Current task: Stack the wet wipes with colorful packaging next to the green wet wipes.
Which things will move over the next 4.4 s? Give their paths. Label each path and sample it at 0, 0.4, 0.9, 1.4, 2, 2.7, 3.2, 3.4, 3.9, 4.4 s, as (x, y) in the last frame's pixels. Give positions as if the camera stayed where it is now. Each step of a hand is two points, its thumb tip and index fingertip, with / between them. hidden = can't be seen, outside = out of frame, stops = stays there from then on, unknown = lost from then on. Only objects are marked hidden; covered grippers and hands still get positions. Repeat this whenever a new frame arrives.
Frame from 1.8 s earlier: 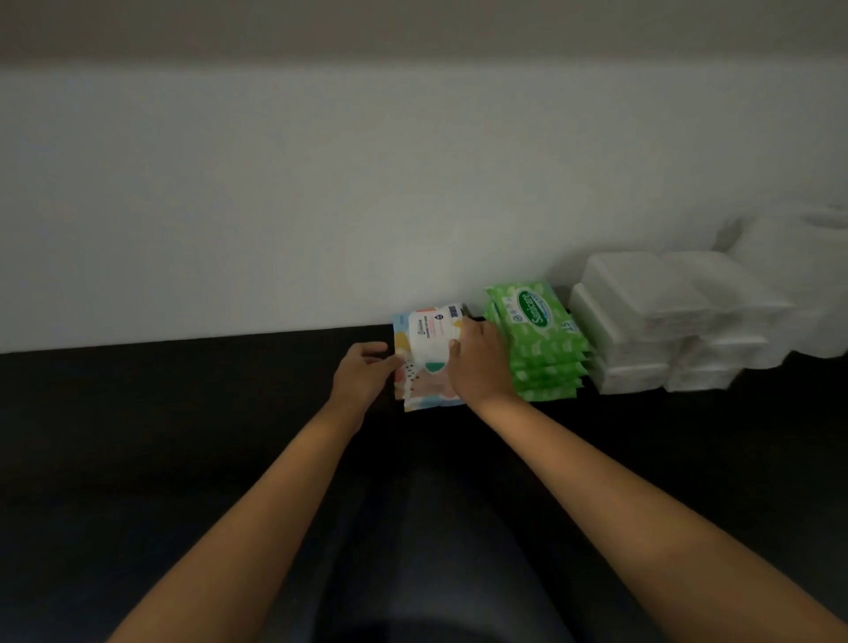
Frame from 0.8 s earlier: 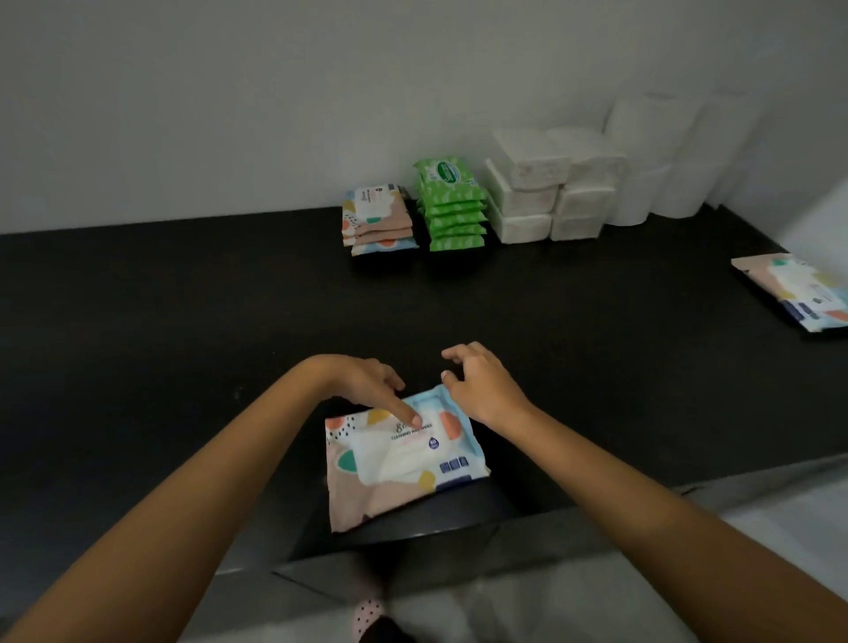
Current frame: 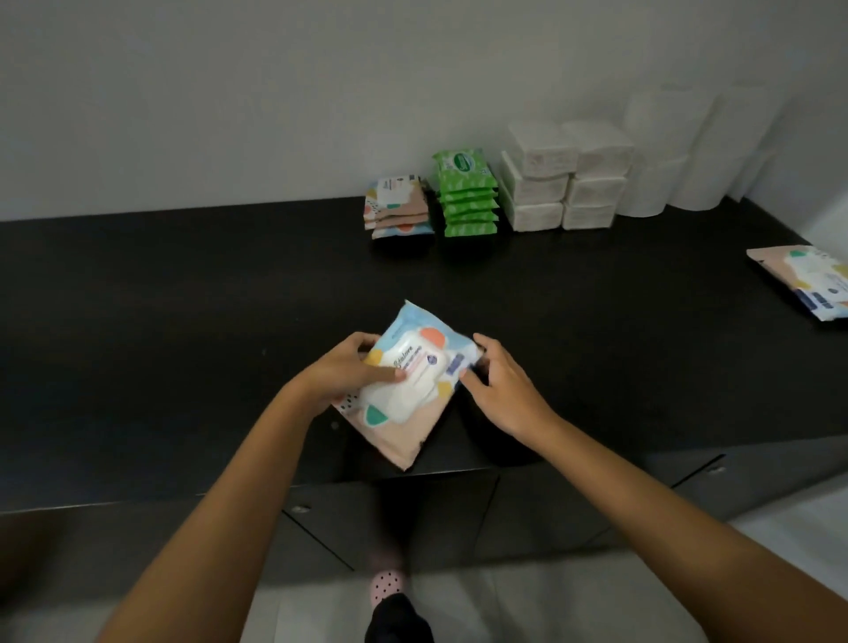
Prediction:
colorful wet wipes pack: (407, 382) (384, 267) (374, 168) (392, 187) (393, 186) stops
colorful wet wipes pack: (811, 278) (811, 278) (811, 278) (811, 278) (811, 278) (811, 278) (811, 278) (811, 278) (820, 283) (794, 272)
left hand: (408, 372)/(388, 343) (377, 259)/(353, 251) (347, 174)/(346, 168) (371, 186)/(370, 184) (366, 178)/(365, 175) (524, 159)/(532, 153) (699, 195)/(697, 192) (746, 231)/(741, 231) (814, 279)/(774, 275) (790, 270)/(749, 273)
right hand: (458, 367)/(473, 327) (397, 298)/(414, 278) (394, 184)/(403, 170) (414, 187)/(419, 189) (415, 194)/(418, 187) (565, 170)/(565, 169) (761, 210)/(760, 204) (826, 237)/(823, 231) (830, 288)/outside (797, 270)/(845, 245)

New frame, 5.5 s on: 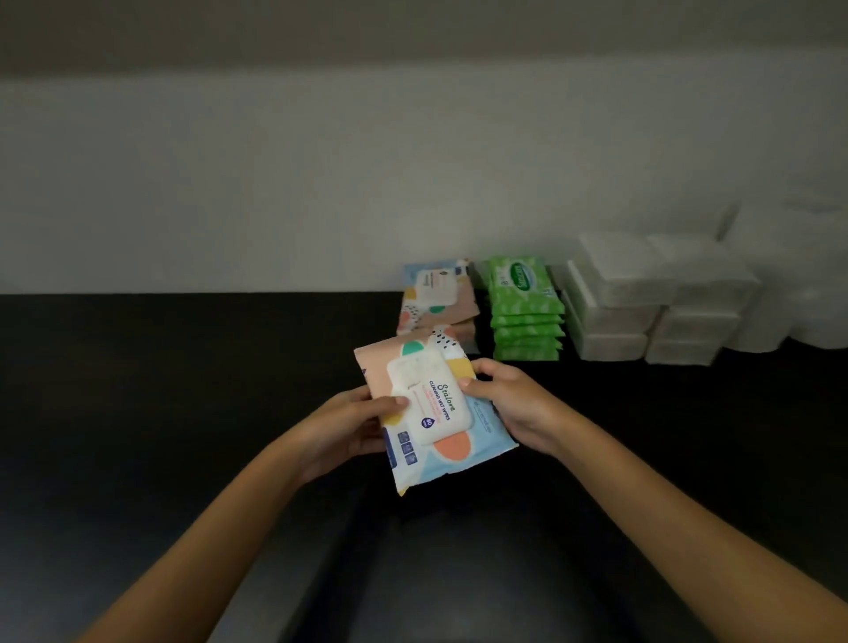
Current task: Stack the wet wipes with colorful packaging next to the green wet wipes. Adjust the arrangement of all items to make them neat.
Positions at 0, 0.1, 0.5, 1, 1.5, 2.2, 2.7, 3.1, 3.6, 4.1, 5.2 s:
colorful wet wipes pack: (432, 408) (409, 387) (415, 312) (442, 293) (440, 289) (419, 283) stops
stacked white toilet paper rolls: (792, 276) (792, 276) (792, 276) (792, 276) (792, 276) (792, 276) (792, 276) (792, 276) (807, 275) (771, 280) (781, 267)
left hand: (409, 403)/(417, 393) (380, 380)/(390, 373) (374, 308)/(374, 301) (414, 283)/(413, 282) (402, 262)/(391, 248) (567, 227)/(564, 205) (745, 288)/(736, 262) (845, 320)/(802, 296) (843, 274)/(769, 279) (792, 257)/(723, 267) (788, 245)/(741, 244)
right hand: (457, 384)/(452, 381) (432, 368)/(426, 365) (430, 297)/(424, 296) (455, 276)/(461, 265) (456, 266)/(466, 261) (642, 229)/(634, 232) outside/(837, 264) outside outside outside (837, 300)/outside

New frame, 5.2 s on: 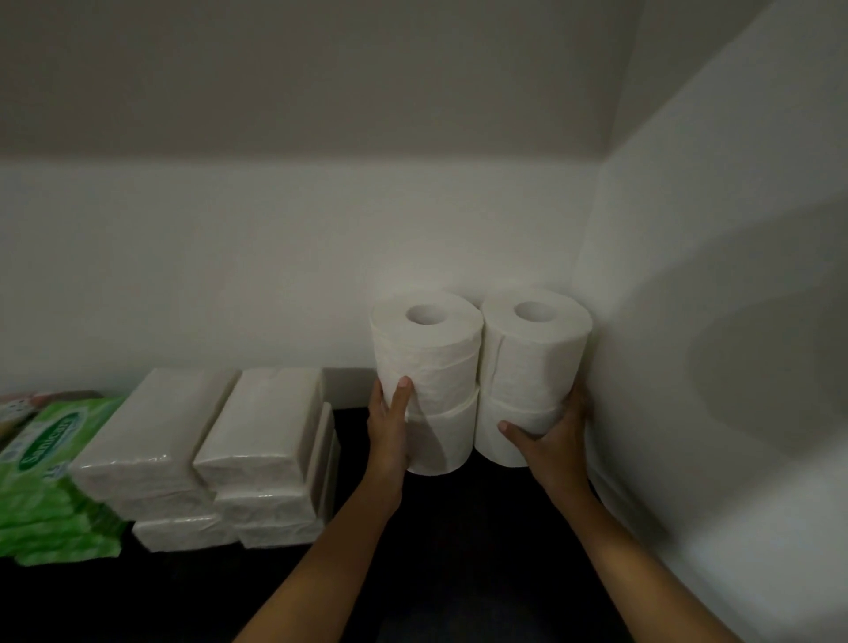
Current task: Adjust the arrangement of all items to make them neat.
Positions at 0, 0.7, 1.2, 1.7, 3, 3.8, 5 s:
colorful wet wipes pack: (16, 411) (16, 411) (16, 411) (16, 411) (6, 443) (15, 442) outside
stacked white toilet paper rolls: (478, 378) (453, 379) (457, 379) (470, 364) stops
left hand: (406, 377)/(387, 367) (363, 360)/(369, 360) (369, 376)/(373, 379) (295, 412)/(325, 380) outside outside outside
right hand: (498, 430)/(562, 376) (487, 424)/(528, 381) (493, 417)/(534, 388) (414, 455)/(419, 447) outside outside/(1, 454) outside

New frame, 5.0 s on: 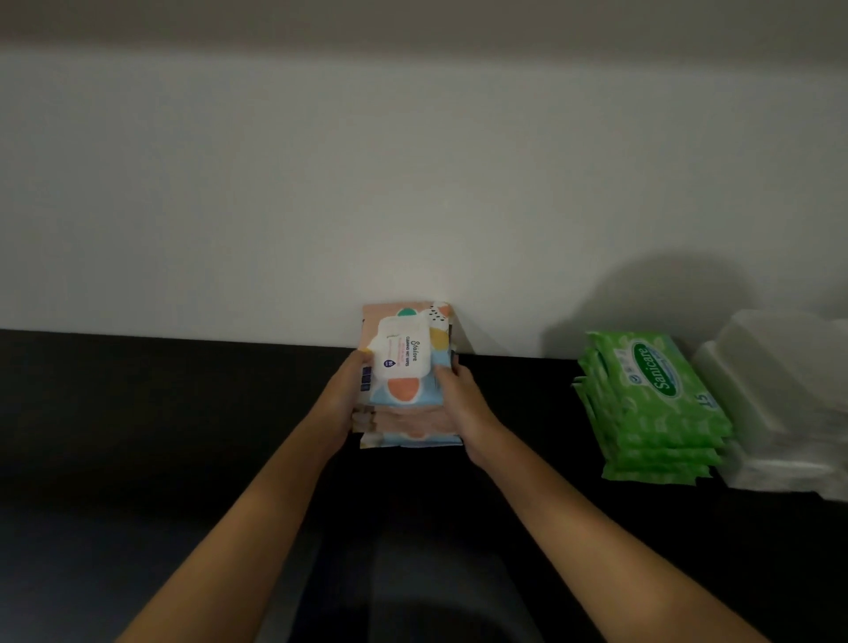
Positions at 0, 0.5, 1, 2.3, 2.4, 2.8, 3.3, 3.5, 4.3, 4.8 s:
stack of green wet wipes packs: (652, 404) (652, 404) (652, 404) (652, 404) (652, 404) (652, 404) (652, 404) (657, 408) (561, 380) (511, 360)
left hand: (372, 356)/(389, 365) (380, 363)/(387, 365) (384, 367)/(399, 375) (371, 334)/(385, 350) (371, 335)/(385, 351) (385, 302)/(369, 279) (611, 368)/(570, 370) (647, 373)/(635, 389) (554, 365)/(557, 371) (505, 338)/(501, 347)
right hand: (432, 365)/(440, 362) (440, 375)/(444, 362) (442, 394)/(430, 393) (424, 330)/(410, 342) (425, 330)/(406, 344) (484, 305)/(473, 315) (689, 371)/(699, 367) (677, 383)/(663, 400) (581, 372)/(556, 387) (516, 348)/(506, 362)

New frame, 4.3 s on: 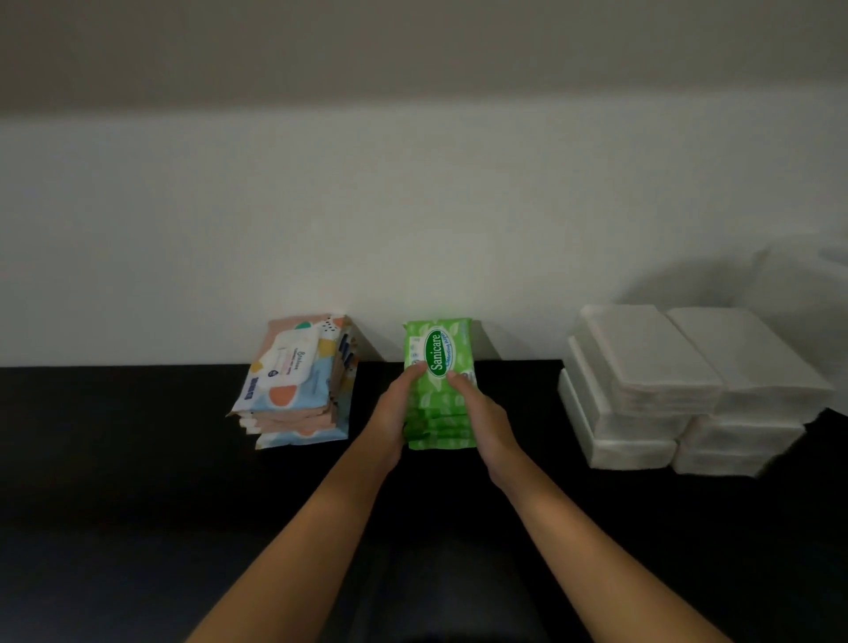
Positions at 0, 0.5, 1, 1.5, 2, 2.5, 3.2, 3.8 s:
colorful wet wipes pack: (293, 363) (293, 363) (293, 363) (293, 363) (297, 363) (279, 361) (267, 362) (267, 362)
stack of colorful wet wipes packs: (297, 423) (297, 423) (297, 423) (297, 423) (292, 427) (278, 423) (269, 417) (269, 417)
stack of green wet wipes packs: (440, 381) (400, 365) (419, 364) stops
left hand: (429, 367)/(442, 373) (389, 345)/(395, 354) (410, 339)/(419, 353) (282, 289)/(291, 274) (275, 363)/(294, 370) (263, 364)/(267, 370) (338, 283)/(338, 270) (595, 303)/(553, 319)
right hand: (441, 372)/(439, 387) (395, 354)/(402, 367) (423, 356)/(421, 369) (347, 318)/(357, 307) (297, 357)/(321, 378) (284, 369)/(293, 376) (371, 294)/(424, 287) outside/(843, 307)

